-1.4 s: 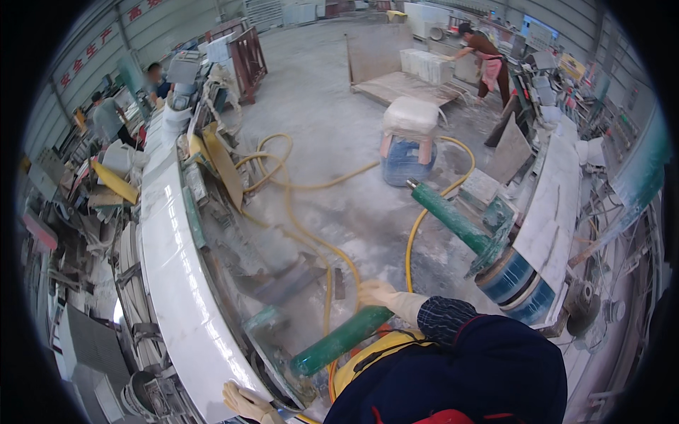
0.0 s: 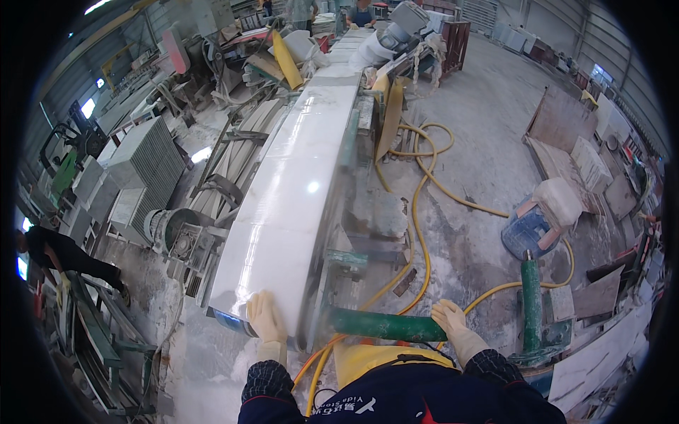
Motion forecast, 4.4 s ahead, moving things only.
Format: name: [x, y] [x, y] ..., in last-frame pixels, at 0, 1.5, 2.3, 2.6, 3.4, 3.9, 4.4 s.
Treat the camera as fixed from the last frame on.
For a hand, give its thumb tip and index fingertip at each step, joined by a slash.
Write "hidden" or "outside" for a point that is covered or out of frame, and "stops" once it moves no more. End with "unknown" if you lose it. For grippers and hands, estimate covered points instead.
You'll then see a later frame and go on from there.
white square marble tile with a gray patch: [262, 276] [261, 279] [256, 293] [335, 274] [514, 415] [519, 405] [531, 403]
left hand: [276, 306]/[270, 295] [278, 319]/[274, 307] [258, 333]/[255, 330] [289, 307]/[281, 296] [513, 378]/[510, 376] [503, 377]/[497, 374] [515, 370]/[506, 370]
right hand: [442, 307]/[441, 301] [305, 284]/[302, 280] [282, 311]/[284, 303] [360, 316]/[356, 303] outside/[481, 423] [480, 419]/[482, 413] [499, 420]/[501, 412]

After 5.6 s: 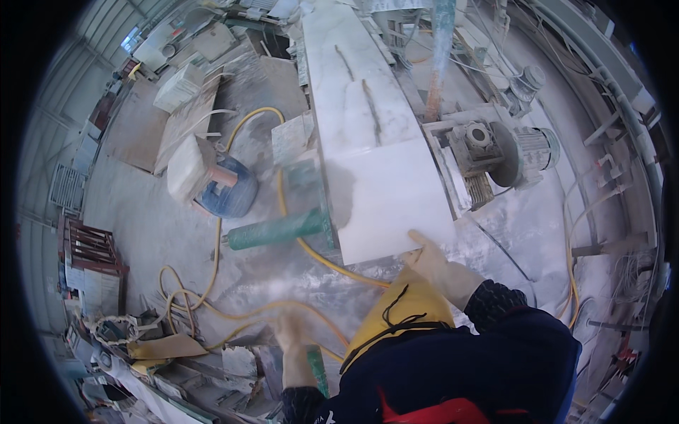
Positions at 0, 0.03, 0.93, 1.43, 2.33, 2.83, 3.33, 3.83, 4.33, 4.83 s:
white square marble tile with a gray patch: [388, 201] [387, 201] outside [248, 400] outside stops
left hand: [286, 312]/[285, 304] [279, 324]/[277, 317] outside outside outside outside outside outside outside outside
right hand: [406, 254]/[405, 247] [406, 252]/[404, 245] [425, 206]/[417, 210] [429, 198]/[420, 201] [386, 215]/[381, 217] [363, 255]/[362, 256] [364, 262]/[365, 258] [366, 266]/[368, 262] [363, 272]/[364, 268] [363, 273]/[364, 268]

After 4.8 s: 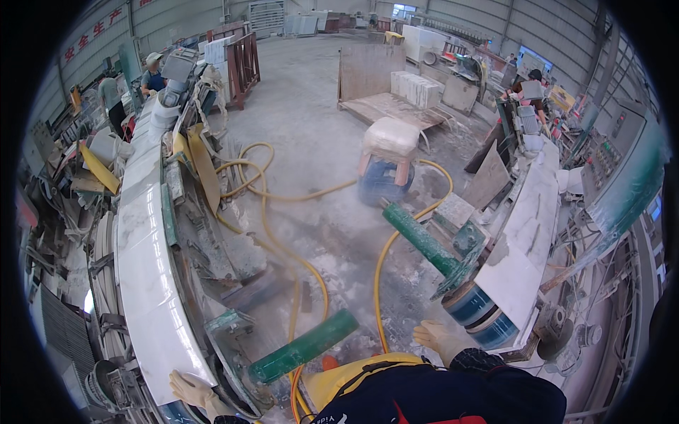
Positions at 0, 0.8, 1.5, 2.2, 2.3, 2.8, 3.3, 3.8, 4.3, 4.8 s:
left hand: [182, 375]/[173, 373] [185, 380]/[176, 378] [187, 385]/[178, 383] [187, 390]/[179, 388] [187, 391]/[178, 388] [191, 395]/[182, 392] unknown
right hand: [423, 323]/[421, 322] [421, 322]/[420, 322] [419, 323]/[419, 322] [416, 324]/[414, 323] [415, 324]/[413, 324] [417, 324]/[415, 324] [415, 326]/[415, 324] [415, 327]/[414, 325] [413, 327]/[412, 327] [409, 321]/[407, 321]

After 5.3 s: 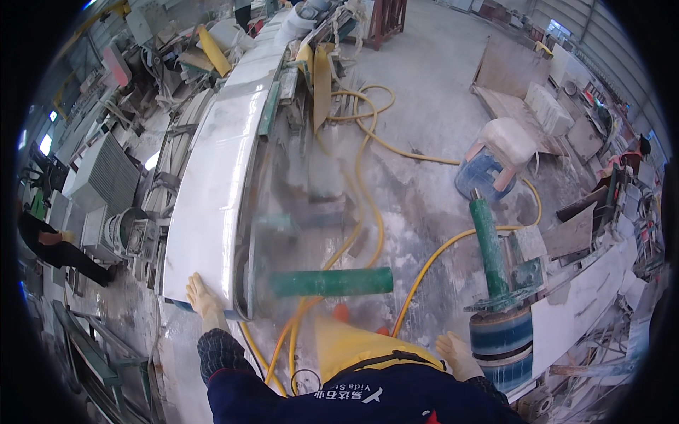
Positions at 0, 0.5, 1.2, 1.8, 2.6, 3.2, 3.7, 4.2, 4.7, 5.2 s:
white square marble tile: [202, 254] [205, 258] [201, 258] [185, 268] [448, 305] [494, 364] [507, 353] [515, 349] stops
left hand: [202, 285]/[194, 275] [202, 282]/[193, 278] [212, 290]/[200, 285] [218, 282]/[216, 281] [404, 261]/[403, 260] [485, 318]/[480, 320] [482, 318]/[476, 318] [491, 311]/[484, 314] [490, 311]/[483, 312] [462, 311]/[460, 315]
right hand: [452, 332]/[445, 330] [435, 283]/[438, 278] [231, 241]/[231, 240] [199, 273]/[211, 275] [418, 347]/[426, 336] [454, 385]/[458, 380] [463, 373]/[470, 372] [476, 369]/[479, 367] stops

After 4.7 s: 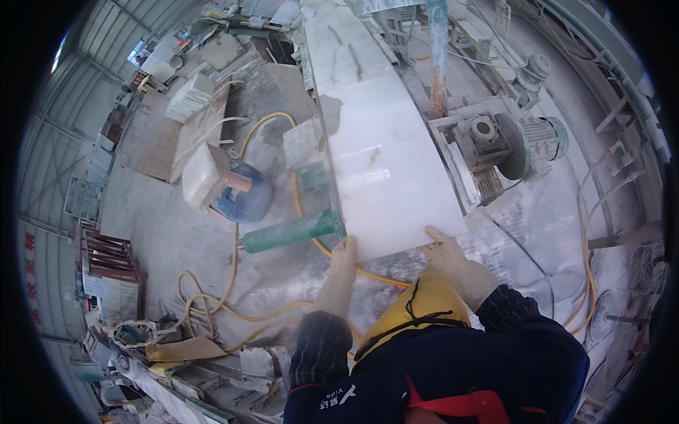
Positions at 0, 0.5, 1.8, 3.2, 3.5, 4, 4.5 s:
white square marble tile: [398, 197] [395, 194] [393, 180] [340, 262] stops
left hand: [353, 237]/[358, 238] [356, 262]/[363, 259] [355, 247]/[362, 245] outside outside outside outside
right hand: [425, 239]/[424, 226] [424, 235]/[423, 223] [422, 224]/[420, 217] [341, 298]/[341, 296] [318, 313]/[320, 308] [311, 317]/[311, 312] [304, 330]/[305, 326]

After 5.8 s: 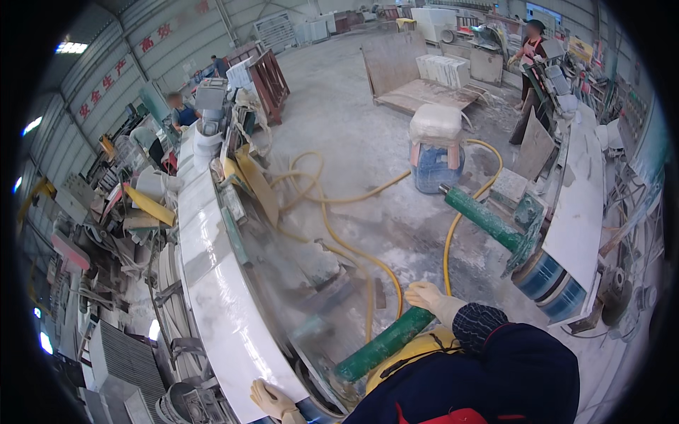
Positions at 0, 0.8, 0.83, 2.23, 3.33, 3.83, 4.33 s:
white square marble tile: [250, 371] [250, 371] [250, 371] [250, 371] [250, 371] [250, 371] [230, 410]
left hand: [266, 387]/[261, 383] [269, 389]/[261, 386] [269, 390]/[261, 386] [277, 400]/[271, 395] [283, 404]/[275, 399] [286, 407]/[278, 402] [290, 411]/[281, 404]
right hand: [412, 286]/[408, 285] [412, 288]/[408, 287] [412, 288]/[408, 287] [417, 287]/[413, 285] [421, 281]/[418, 281] [422, 280]/[419, 280] [331, 336]/[328, 336]

